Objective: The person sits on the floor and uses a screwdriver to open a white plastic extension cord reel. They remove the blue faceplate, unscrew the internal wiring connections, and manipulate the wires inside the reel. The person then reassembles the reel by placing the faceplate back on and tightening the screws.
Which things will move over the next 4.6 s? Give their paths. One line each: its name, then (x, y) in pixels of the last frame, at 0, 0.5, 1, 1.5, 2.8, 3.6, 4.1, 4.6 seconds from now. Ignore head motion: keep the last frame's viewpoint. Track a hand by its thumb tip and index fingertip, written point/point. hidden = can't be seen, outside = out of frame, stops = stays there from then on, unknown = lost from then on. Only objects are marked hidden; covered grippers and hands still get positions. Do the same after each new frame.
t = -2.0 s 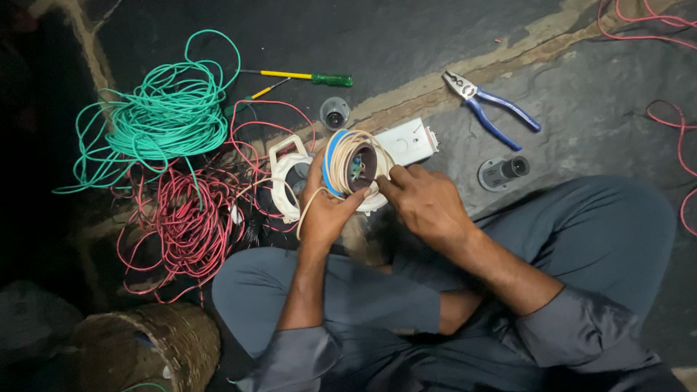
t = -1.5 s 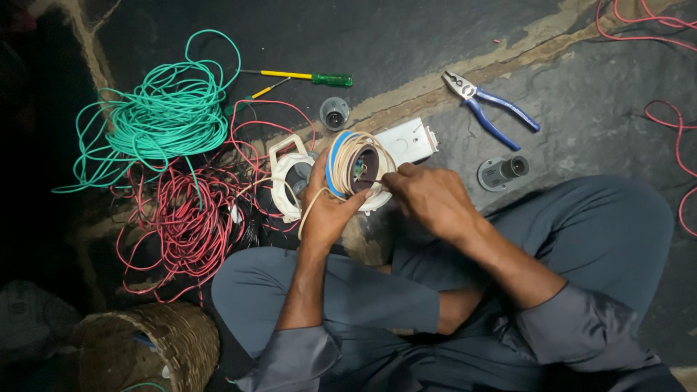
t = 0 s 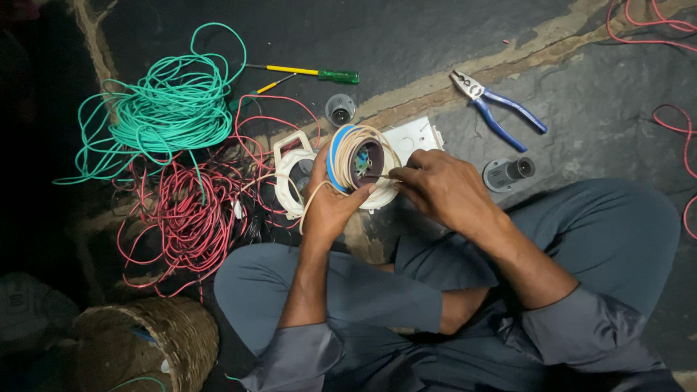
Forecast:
blue-faced reel spool with beige cord: (358, 159) (358, 159) (358, 158) (359, 158) (362, 157) (392, 170) (396, 169) (410, 157)
small yellow tester screwdriver: (392, 179) (392, 178) (391, 178) (392, 178) (400, 185) (442, 220) stops
left hand: (373, 188)/(337, 139) (374, 187)/(339, 139) (373, 187)/(336, 139) (374, 188)/(337, 140) (378, 186)/(340, 136) (389, 194)/(375, 146) (373, 172)/(382, 153) (350, 166)/(364, 188)
right hand: (405, 192)/(395, 172) (404, 193)/(393, 171) (405, 192)/(394, 171) (405, 193)/(395, 172) (406, 189)/(402, 174) (398, 164)/(397, 129) (415, 140)/(398, 131) (431, 123)/(412, 120)

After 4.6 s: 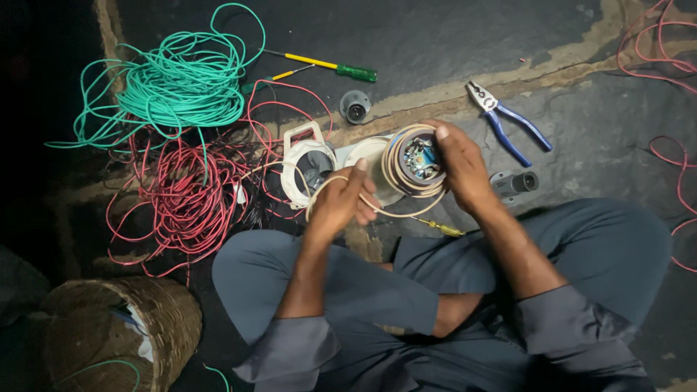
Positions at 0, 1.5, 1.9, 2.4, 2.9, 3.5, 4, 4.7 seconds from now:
blue-faced reel spool with beige cord: (417, 160) (402, 231) (407, 197) (395, 178) (392, 169) (389, 171) (348, 154) (313, 152)
left hand: (358, 162)/(367, 186) (409, 221)/(411, 213) (408, 198)/(407, 170) (393, 182)/(385, 143) (393, 196)/(375, 133) (378, 160)/(380, 139) (320, 140)/(330, 123) (285, 141)/(287, 126)
right hand: (443, 129)/(422, 126) (382, 216)/(374, 195) (510, 101)/(497, 113) (445, 140)/(442, 132) (420, 185)/(415, 128) (439, 151)/(439, 139) (515, 105)/(510, 86) (419, 208)/(408, 190)

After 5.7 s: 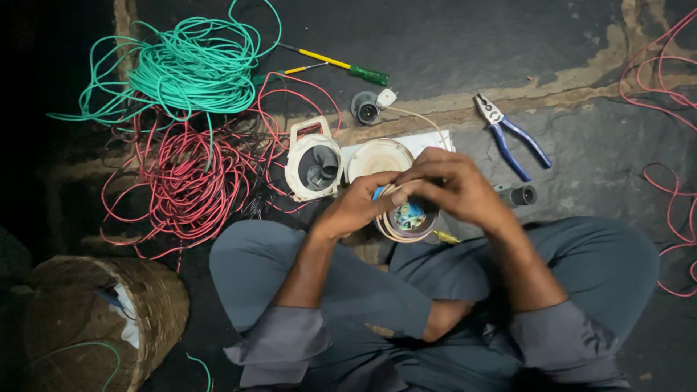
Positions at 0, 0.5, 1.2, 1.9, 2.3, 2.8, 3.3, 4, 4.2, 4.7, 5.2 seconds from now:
blue-faced reel spool with beige cord: (405, 212) (358, 174) (328, 166) (405, 227) (352, 166) (367, 164) (408, 141) (386, 159) (389, 160) stops
left hand: (401, 197)/(411, 182) (325, 144)/(344, 133) (297, 144)/(312, 139) (402, 187)/(413, 191) (320, 142)/(336, 131) (333, 148)/(344, 138) (368, 152)/(374, 134) (374, 161)/(371, 150) (373, 158)/(373, 155) (377, 164)/(375, 153) (381, 167)/(372, 153)
right hand: (408, 190)/(401, 179) (437, 165)/(433, 151) (395, 241)/(388, 228) (418, 191)/(410, 183) (383, 196)/(383, 148) (378, 199)/(396, 144) (418, 155)/(420, 134) (400, 173)/(401, 159) (401, 173)/(416, 148) (408, 175)/(422, 149) (411, 173)/(423, 152)

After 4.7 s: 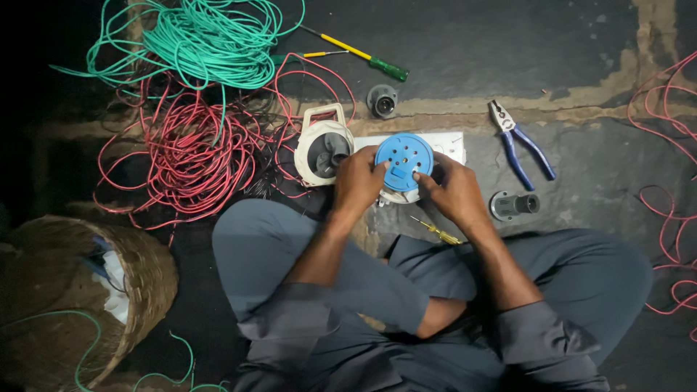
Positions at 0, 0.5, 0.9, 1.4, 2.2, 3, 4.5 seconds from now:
blue-faced reel spool with beige cord: (404, 162) (403, 163) (405, 163) (406, 162) (412, 168) (415, 150) (378, 117)
round white reel casing half: (400, 184) (400, 184) (400, 184) (406, 180) (413, 183) (412, 176) (370, 141)
left hand: (387, 163)/(385, 152) (390, 166)/(382, 151) (392, 166)/(382, 154) (375, 150)/(370, 152) (408, 170)/(392, 136) (399, 143)/(403, 135) (368, 130)/(362, 110)
right hand: (417, 177)/(431, 154) (420, 176)/(433, 157) (420, 201)/(430, 185) (412, 213)/(425, 203) (433, 212)/(447, 204) (468, 163)/(471, 162) (451, 189)/(449, 177)

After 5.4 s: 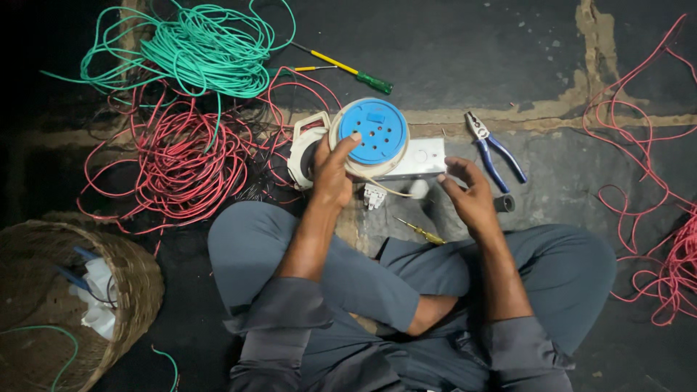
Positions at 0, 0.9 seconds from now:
blue-faced reel spool with beige cord: (371, 133) (281, 126)
round white reel casing half: (369, 145) (282, 136)
left hand: (355, 138)/(352, 121) (255, 138)/(252, 110)
right hand: (441, 179)/(448, 162) (345, 174)/(326, 161)

